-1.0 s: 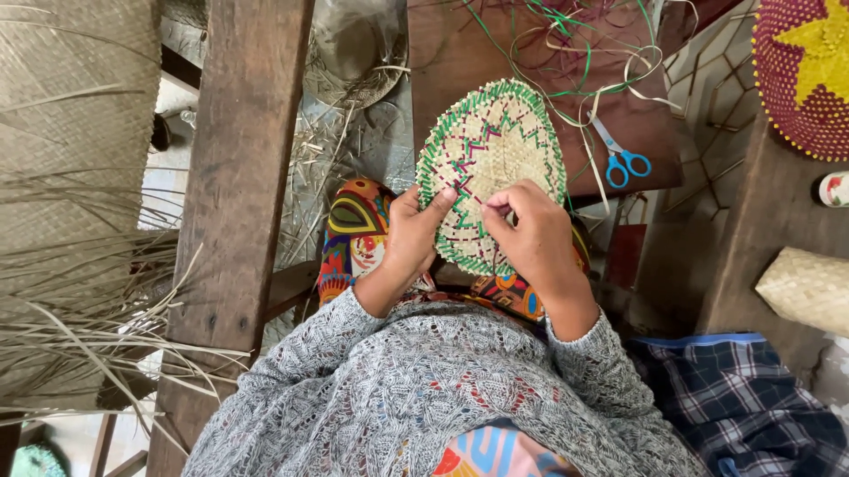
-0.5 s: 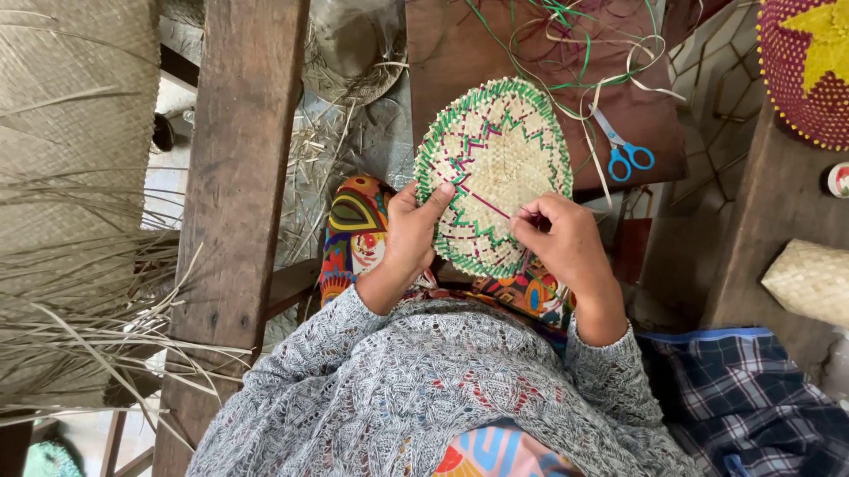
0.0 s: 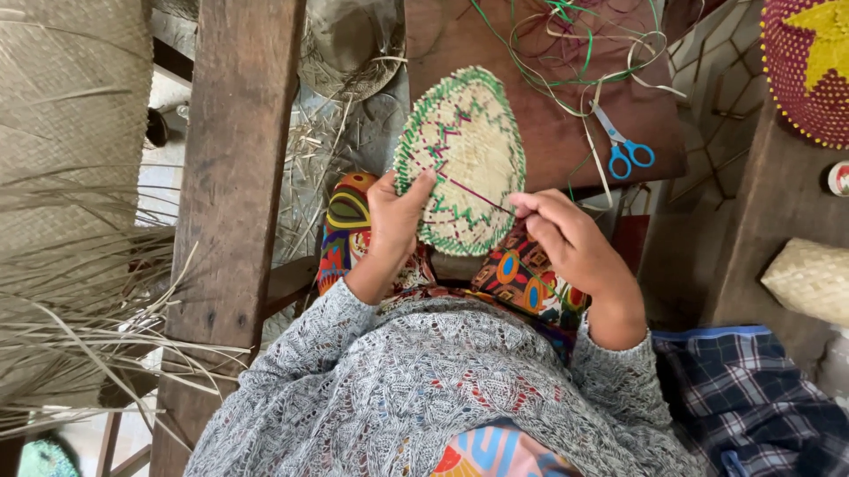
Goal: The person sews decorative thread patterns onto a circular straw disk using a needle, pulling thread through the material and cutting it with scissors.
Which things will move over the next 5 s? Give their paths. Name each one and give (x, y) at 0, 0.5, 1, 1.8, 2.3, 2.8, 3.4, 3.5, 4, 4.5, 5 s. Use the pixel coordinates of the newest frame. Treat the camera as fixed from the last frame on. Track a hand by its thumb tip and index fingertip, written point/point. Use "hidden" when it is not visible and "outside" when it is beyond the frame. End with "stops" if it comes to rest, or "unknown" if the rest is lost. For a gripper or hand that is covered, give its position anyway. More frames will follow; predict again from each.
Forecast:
woven straw disk with green trim: (462, 162) (452, 156) (456, 159) (474, 168) (479, 174) (490, 171) (492, 170) (494, 172) (491, 176) (490, 180) (487, 184)
needle with magenta thread: (501, 208) (509, 201) (497, 201) (520, 199) (534, 176) (517, 179) (517, 187) (520, 184) (514, 187) stops
left hand: (436, 167)/(428, 170) (420, 160)/(414, 167) (419, 163)/(416, 168) (443, 190)/(430, 184) (457, 202)/(448, 185) (459, 197)/(460, 191) (460, 194)/(464, 192) stops
right hand: (530, 215)/(514, 207) (534, 214)/(511, 185) (531, 216)/(516, 189) (534, 193)/(536, 188) (555, 158)/(558, 160) (547, 162)/(549, 162) (549, 174)/(548, 171) (555, 171)/(554, 168) (541, 174)/(546, 173) stops

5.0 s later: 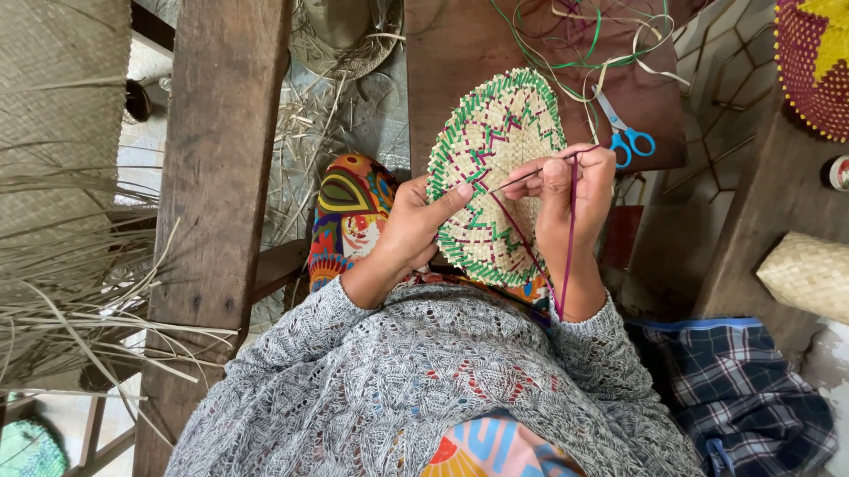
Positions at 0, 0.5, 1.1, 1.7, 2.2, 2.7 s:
needle with magenta thread: (525, 176) (523, 174) (535, 173) (489, 195) (581, 194) (522, 189)
left hand: (472, 184)/(474, 183) (470, 185)/(475, 188) (470, 184)/(476, 183) (478, 190)/(471, 178) (481, 198)/(471, 186) (483, 206)/(473, 185)
right hand: (560, 161)/(559, 160) (548, 149)/(549, 153) (574, 151)/(569, 153) (496, 204)/(494, 200) (585, 181)/(590, 182) (548, 168)/(550, 171)

